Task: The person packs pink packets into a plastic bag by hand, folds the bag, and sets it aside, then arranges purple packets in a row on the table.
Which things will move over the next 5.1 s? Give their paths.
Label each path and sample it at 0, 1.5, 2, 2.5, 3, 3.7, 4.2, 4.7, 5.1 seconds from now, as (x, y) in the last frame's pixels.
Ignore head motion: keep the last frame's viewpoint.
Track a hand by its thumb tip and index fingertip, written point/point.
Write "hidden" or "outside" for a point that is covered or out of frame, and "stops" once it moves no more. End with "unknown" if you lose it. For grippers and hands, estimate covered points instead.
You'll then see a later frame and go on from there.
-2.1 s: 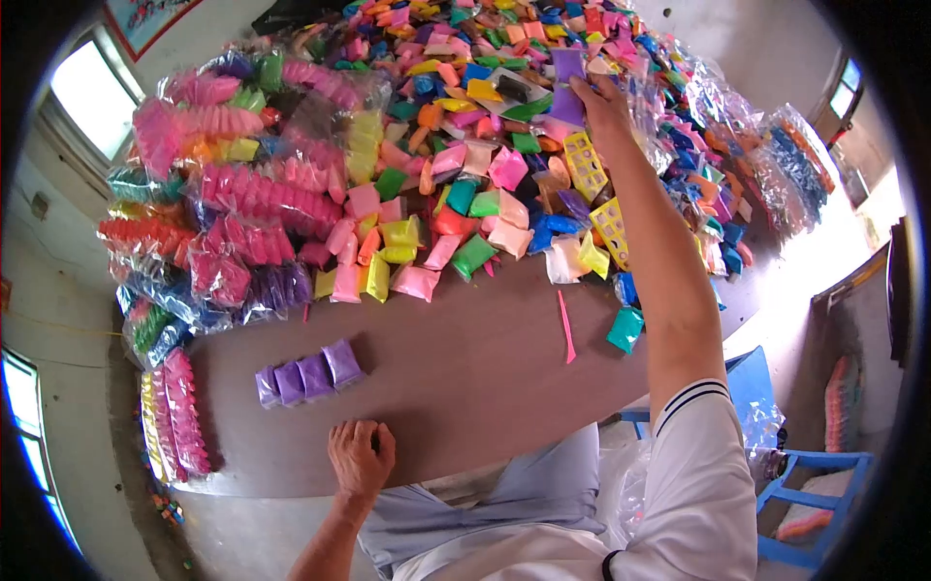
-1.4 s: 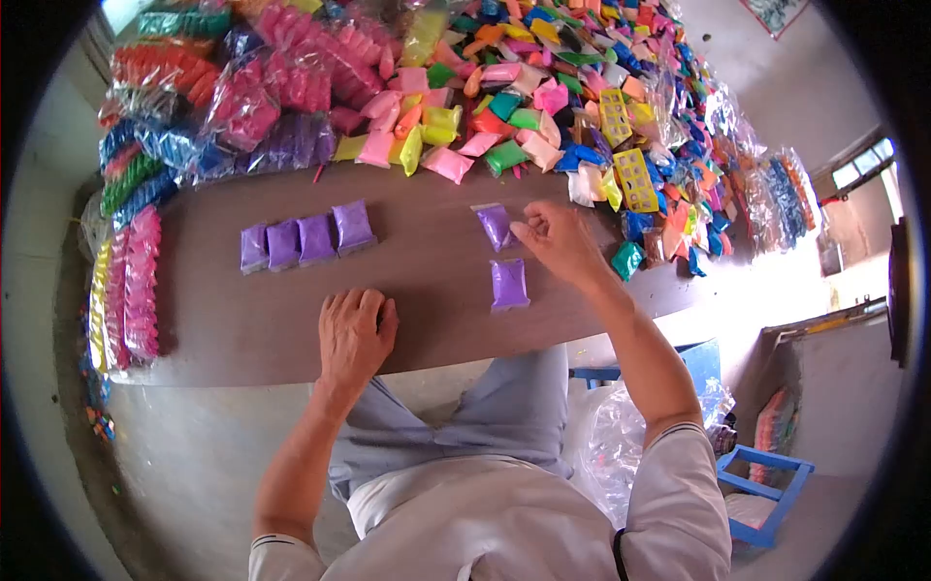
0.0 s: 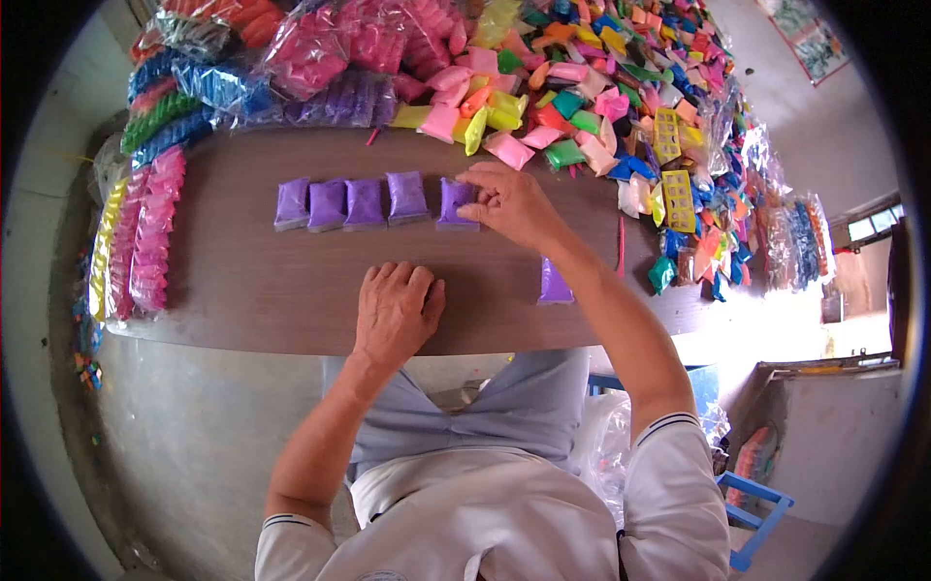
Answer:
purple packet: (554, 282) (509, 211) (485, 189) stops
dark purple packet: hidden hidden hidden hidden hidden (695, 150) (634, 183) (584, 201) (579, 204)
right hand: (464, 209)/(461, 178) (509, 227)/(513, 195) (492, 197)/(493, 179) (593, 176)/(592, 171) (642, 162)/(654, 167) (706, 156)/(697, 150) (642, 191)/(636, 181) (592, 209)/(585, 202) (585, 211)/(581, 210)

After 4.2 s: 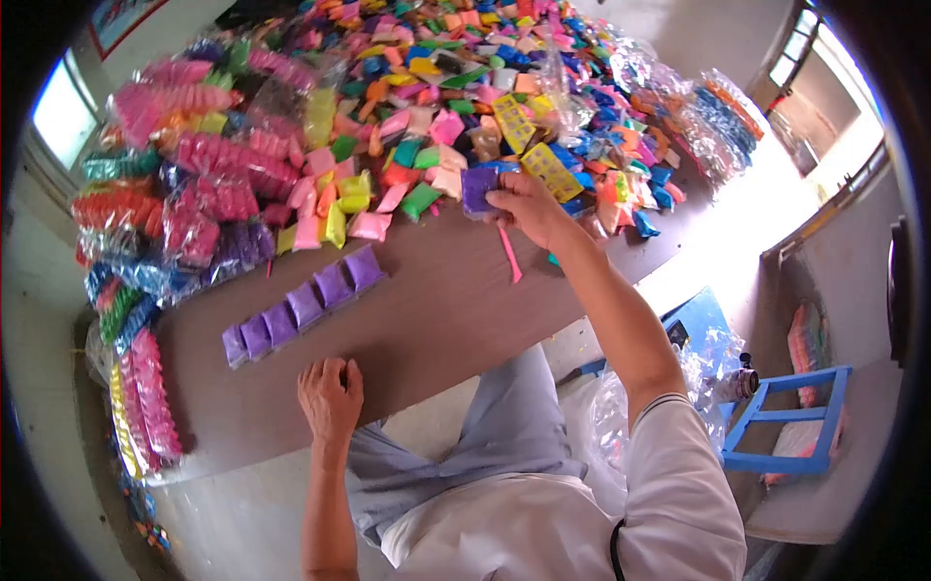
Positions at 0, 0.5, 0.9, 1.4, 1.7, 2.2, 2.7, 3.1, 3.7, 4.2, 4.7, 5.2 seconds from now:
dark purple packet: (480, 190) (444, 234) (440, 239) (399, 260) stops
light purple packet: hidden hidden hidden hidden hidden hidden hidden hidden (667, 135) (501, 209) (429, 243) (422, 241)
right hand: (488, 194)/(481, 187) (451, 237)/(446, 234) (447, 243)/(447, 242) (405, 258)/(409, 253) (408, 257)/(411, 241) (433, 242)/(432, 235) (596, 144)/(605, 124) (649, 128)/(648, 125) (665, 135)/(664, 137) (522, 208)/(514, 193) (445, 261)/(436, 242) (428, 260)/(424, 241)

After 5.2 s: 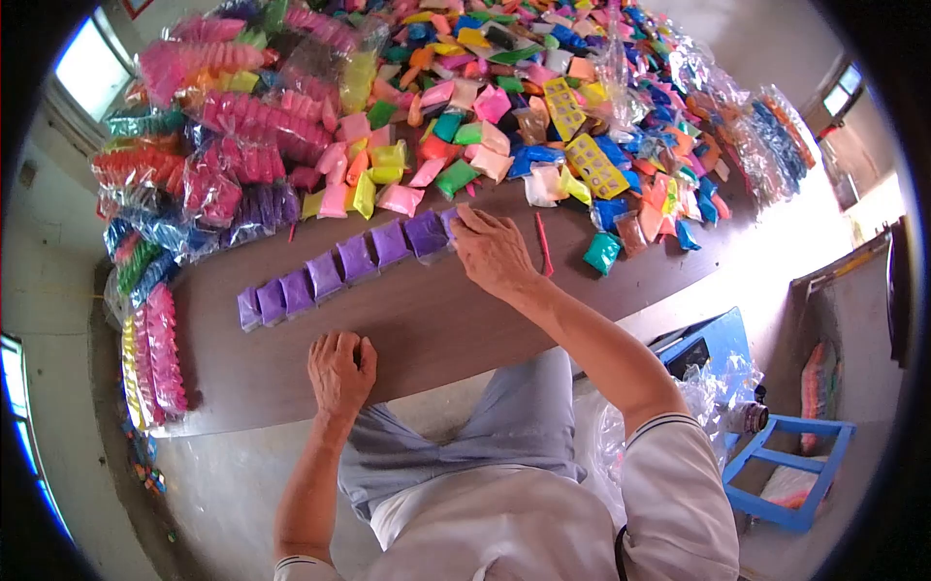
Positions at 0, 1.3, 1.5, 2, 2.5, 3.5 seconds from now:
purple packet: hidden (674, 110) (679, 110) (648, 149) (496, 210) hidden
right hand: (457, 243)/(455, 223) (666, 118)/(670, 125) (689, 110)/(690, 116) (666, 151)/(665, 160) (520, 229)/(510, 218) (454, 242)/(460, 202)

